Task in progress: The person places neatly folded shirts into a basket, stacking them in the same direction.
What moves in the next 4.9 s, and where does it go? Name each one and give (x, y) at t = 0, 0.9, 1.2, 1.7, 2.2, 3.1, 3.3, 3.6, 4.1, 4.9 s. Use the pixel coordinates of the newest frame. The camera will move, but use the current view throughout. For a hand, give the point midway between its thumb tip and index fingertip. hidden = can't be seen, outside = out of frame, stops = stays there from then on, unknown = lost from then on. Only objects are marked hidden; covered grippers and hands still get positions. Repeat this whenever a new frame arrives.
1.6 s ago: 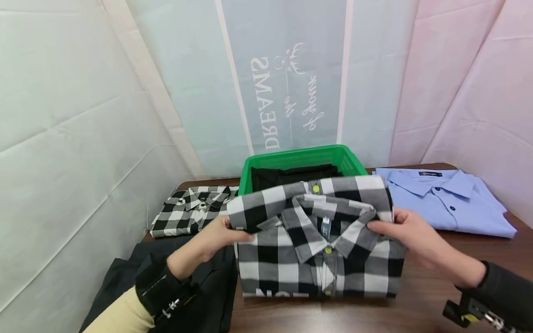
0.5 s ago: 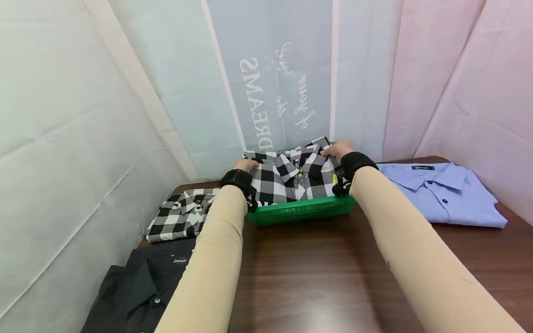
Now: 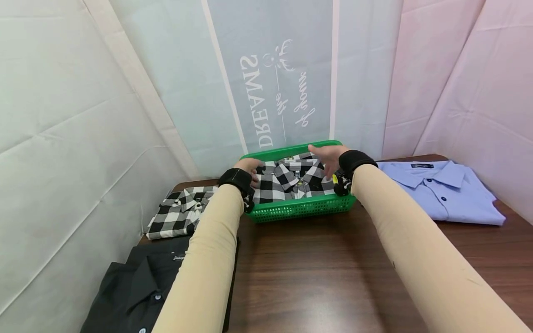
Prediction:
light blue shirt: (434, 191) (434, 191) (430, 204) (424, 227) (416, 254) (315, 265) (312, 265) (313, 266) (315, 266) (307, 209)
left hand: (262, 164) (221, 192) (211, 212) (227, 219) (232, 223) (260, 230) (261, 240) (264, 250) (272, 250) (259, 208)
right hand: (317, 148) (430, 161) unknown

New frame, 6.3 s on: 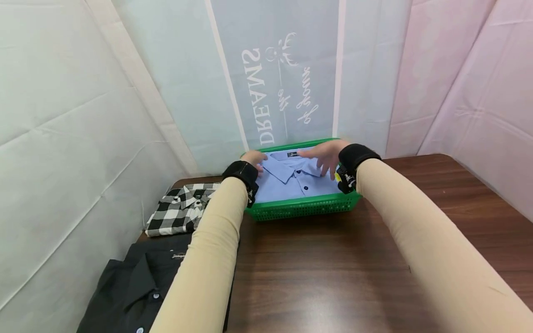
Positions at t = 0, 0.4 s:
right hand: (310, 153) (305, 163)

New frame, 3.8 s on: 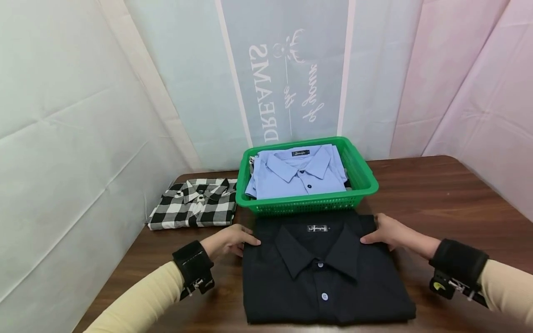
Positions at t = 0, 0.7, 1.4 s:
dark charcoal shirt: (323, 269) (323, 274) (323, 257)
left hand: (260, 240) (270, 246) (258, 242)
right hand: (375, 230) (370, 252) (391, 253)

